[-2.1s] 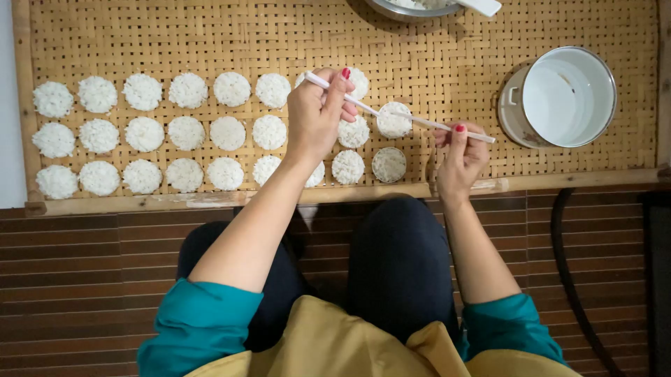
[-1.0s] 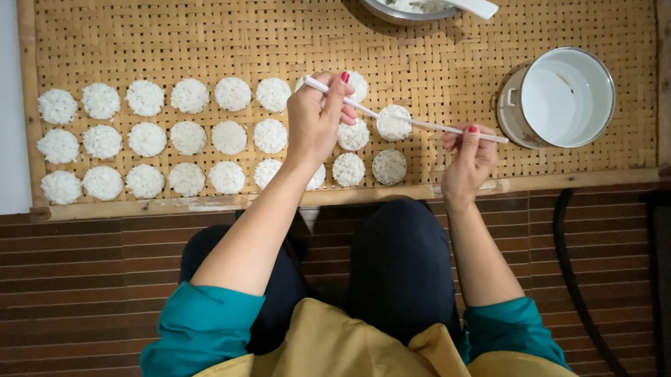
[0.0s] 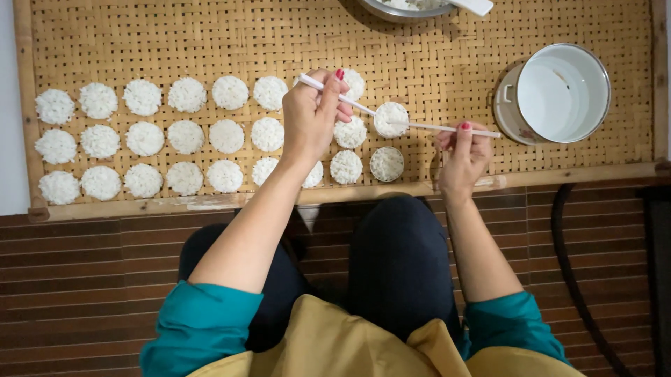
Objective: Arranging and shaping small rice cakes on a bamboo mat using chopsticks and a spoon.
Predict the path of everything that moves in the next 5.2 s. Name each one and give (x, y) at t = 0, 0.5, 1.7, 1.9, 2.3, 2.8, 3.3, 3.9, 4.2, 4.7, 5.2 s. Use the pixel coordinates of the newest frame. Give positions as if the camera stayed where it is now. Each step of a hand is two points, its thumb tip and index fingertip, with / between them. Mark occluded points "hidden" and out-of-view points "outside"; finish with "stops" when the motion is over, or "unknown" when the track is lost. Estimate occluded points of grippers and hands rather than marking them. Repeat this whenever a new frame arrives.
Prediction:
pale pink chopstick: (445, 128) (467, 135) (450, 132) (453, 137) (453, 136) (462, 137) (451, 131) (458, 132) (457, 128) (454, 122) (451, 121)
right hand: (468, 121)/(455, 124) (502, 130)/(489, 129) (476, 127)/(464, 130) (479, 131)/(467, 132) (479, 130)/(467, 131) (489, 132)/(479, 135) (472, 129)/(465, 129) (487, 129)/(473, 131) (489, 125)/(475, 127) (482, 116)/(469, 117) (479, 116)/(464, 120)

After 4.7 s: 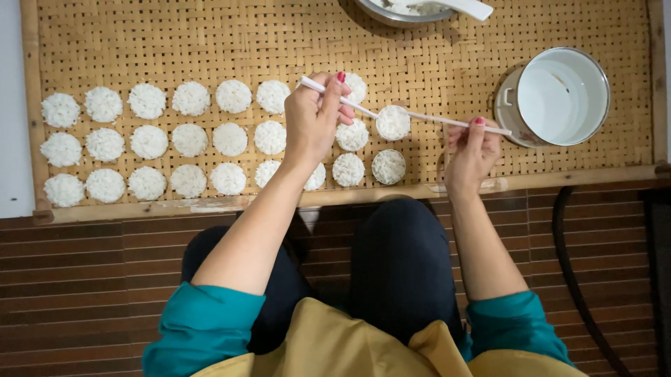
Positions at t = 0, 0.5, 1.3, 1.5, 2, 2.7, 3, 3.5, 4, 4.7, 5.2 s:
pale pink chopstick: (455, 123) (451, 122) (464, 124) (460, 128) (469, 132) (456, 129) (463, 136) (454, 133) (447, 137) (453, 125) (453, 135)
right hand: (482, 116)/(469, 118) (479, 116)/(465, 121) (490, 123)/(480, 122) (486, 128)/(476, 128) (494, 132)/(488, 131) (482, 128)/(473, 128) (490, 134)/(481, 135) (478, 131)/(470, 132) (466, 131)/(458, 134) (476, 121)/(464, 122) (476, 131)/(467, 132)

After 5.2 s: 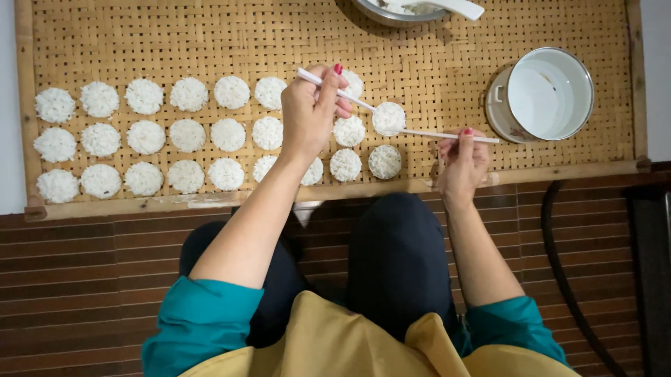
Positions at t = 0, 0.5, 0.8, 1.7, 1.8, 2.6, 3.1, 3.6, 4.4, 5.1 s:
pale pink chopstick: (337, 90) (335, 90) (336, 89) (336, 88) (338, 88) (339, 88) (351, 101) (327, 140) (223, 122) (249, 102)
pale pink chopstick: (445, 135) (458, 135) (458, 136) (459, 137) (450, 135) (449, 126) (454, 117) (375, 145) (255, 88) (286, 70)
small clear ring mold: (385, 161) (385, 161) (385, 161) (385, 161) (385, 161) (385, 161) (385, 161) (385, 161) (371, 155) (373, 151)
left hand: (337, 73)/(345, 82) (337, 74)/(346, 82) (338, 72)/(346, 80) (338, 71)/(347, 80) (339, 71)/(348, 80) (340, 72)/(350, 78) (349, 75)/(367, 80) (298, 97)/(313, 106) (169, 107)/(188, 105) (198, 78)/(217, 81)
right hand: (467, 132)/(459, 133) (482, 134)/(471, 135) (484, 134)/(474, 135) (486, 134)/(475, 137) (474, 131)/(466, 133) (474, 123)/(462, 126) (476, 131)/(471, 123) (389, 183)/(409, 144) (359, 173)/(379, 139) (363, 167)/(377, 152)

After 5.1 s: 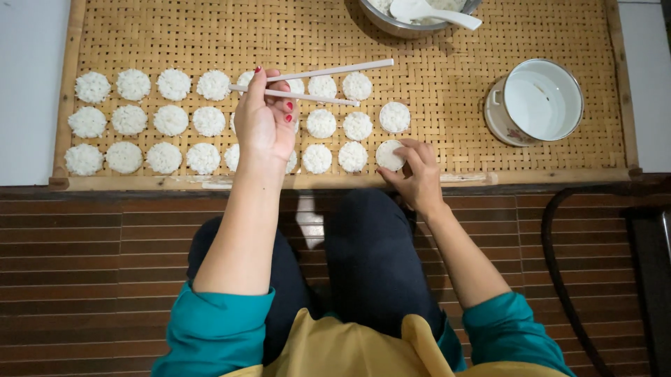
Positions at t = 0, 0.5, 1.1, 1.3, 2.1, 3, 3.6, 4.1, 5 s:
pale pink chopstick: (295, 95) (295, 92) (293, 89) (293, 88) (305, 91) (316, 88) (298, 90) (330, 98) (331, 77)
pale pink chopstick: (329, 70) (332, 69) (332, 65) (331, 63) (342, 67) (355, 65) (331, 68) (331, 96) (330, 73)
small clear ring mold: (391, 155) (391, 153) (422, 136) (434, 143) (426, 157) (425, 164) (438, 192) stops
white plastic rice spoon: (430, 13) (430, 13) (430, 13) (430, 13) (430, 13) (430, 13) (420, 10) (421, 40) (419, 23)
left hand: (256, 72)/(271, 74) (259, 69)/(274, 71) (261, 67)/(276, 68) (258, 65)/(274, 67) (270, 67)/(285, 69) (278, 63)/(294, 65) (256, 64)/(275, 70) (286, 58)/(297, 73) (343, 44)/(331, 31)
right hand: (381, 169)/(396, 154) (383, 169)/(402, 141) (413, 142)/(438, 119) (425, 151)/(448, 123) (413, 170)/(435, 137) (409, 171)/(428, 142) (418, 39)/(426, 30) (420, 45)/(428, 43) (435, 32)/(431, 31)

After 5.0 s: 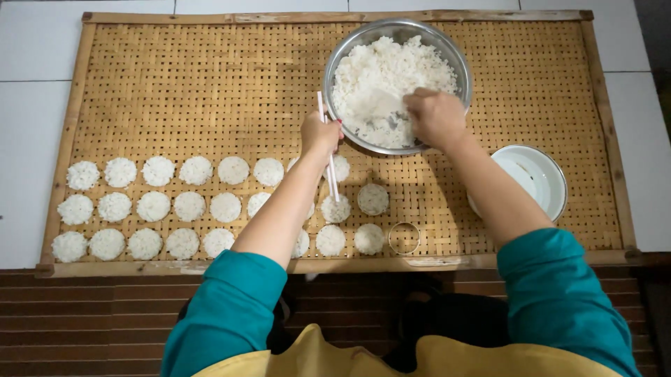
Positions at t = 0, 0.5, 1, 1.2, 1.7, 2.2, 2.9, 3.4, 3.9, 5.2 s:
pale pink chopstick: (328, 148) (335, 155) (331, 155) (330, 156) (329, 153) (326, 154) (328, 153) (334, 154) (338, 153) (339, 158)
pale pink chopstick: (327, 145) (334, 151) (330, 152) (330, 153) (329, 151) (326, 152) (330, 153) (338, 154) stops
white plastic rice spoon: (393, 105) (390, 115) (398, 114) (432, 98) (379, 110) (387, 113) (377, 103) (384, 114) (379, 109) (402, 117)
left hand: (336, 122)/(326, 112) (337, 125)/(343, 123) (339, 125)/(338, 125) (342, 125)/(341, 126) (339, 124)/(338, 125) (338, 125)/(336, 127) (337, 124)/(335, 124) (342, 122)/(341, 125) stops
right hand: (412, 109)/(409, 109) (399, 116)/(407, 117) (412, 115)/(418, 114) (451, 92)/(454, 96) (393, 112)/(393, 111) (405, 112)/(404, 114) (390, 98)/(385, 98) (395, 117)/(395, 114) (394, 100)/(387, 104) (421, 121)/(415, 116)

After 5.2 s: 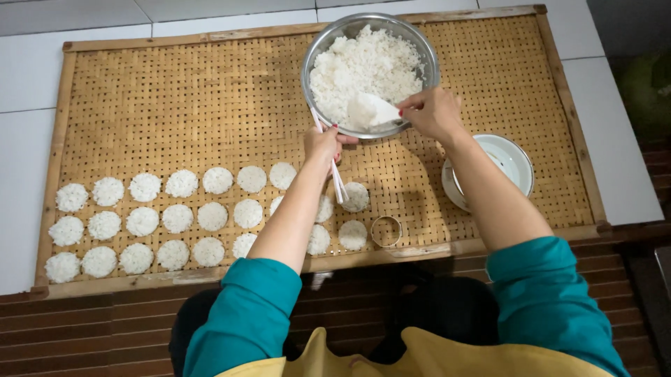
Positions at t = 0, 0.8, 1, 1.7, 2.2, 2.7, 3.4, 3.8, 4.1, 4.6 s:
pale pink chopstick: (328, 155) (298, 178) (291, 193) (308, 203) (320, 204) (314, 206) (362, 208) (373, 193) stops
pale pink chopstick: (331, 155) (303, 198) (309, 214) (342, 203) (355, 193) (357, 189) (434, 181) (468, 219) (450, 211) (450, 215)
white plastic rice spoon: (387, 110) (414, 203) (413, 199) (411, 199) (431, 191) (387, 107) (401, 99) stops
left hand: (332, 125)/(330, 127) (302, 145)/(312, 152) (294, 162)/(306, 168) (306, 173)/(321, 180) (322, 173)/(335, 178) (313, 174)/(326, 177) (353, 169)/(373, 171) (368, 171)/(384, 189) (376, 169)/(388, 191) (378, 173)/(386, 193)
right hand: (407, 112)/(400, 108) (436, 208)/(427, 200) (433, 202)/(425, 197) (435, 208)/(423, 202) (453, 194)/(444, 192) (406, 119)/(398, 107) (447, 179)/(437, 173) (485, 213)/(480, 217) (462, 205)/(454, 208) (460, 209)/(451, 211)

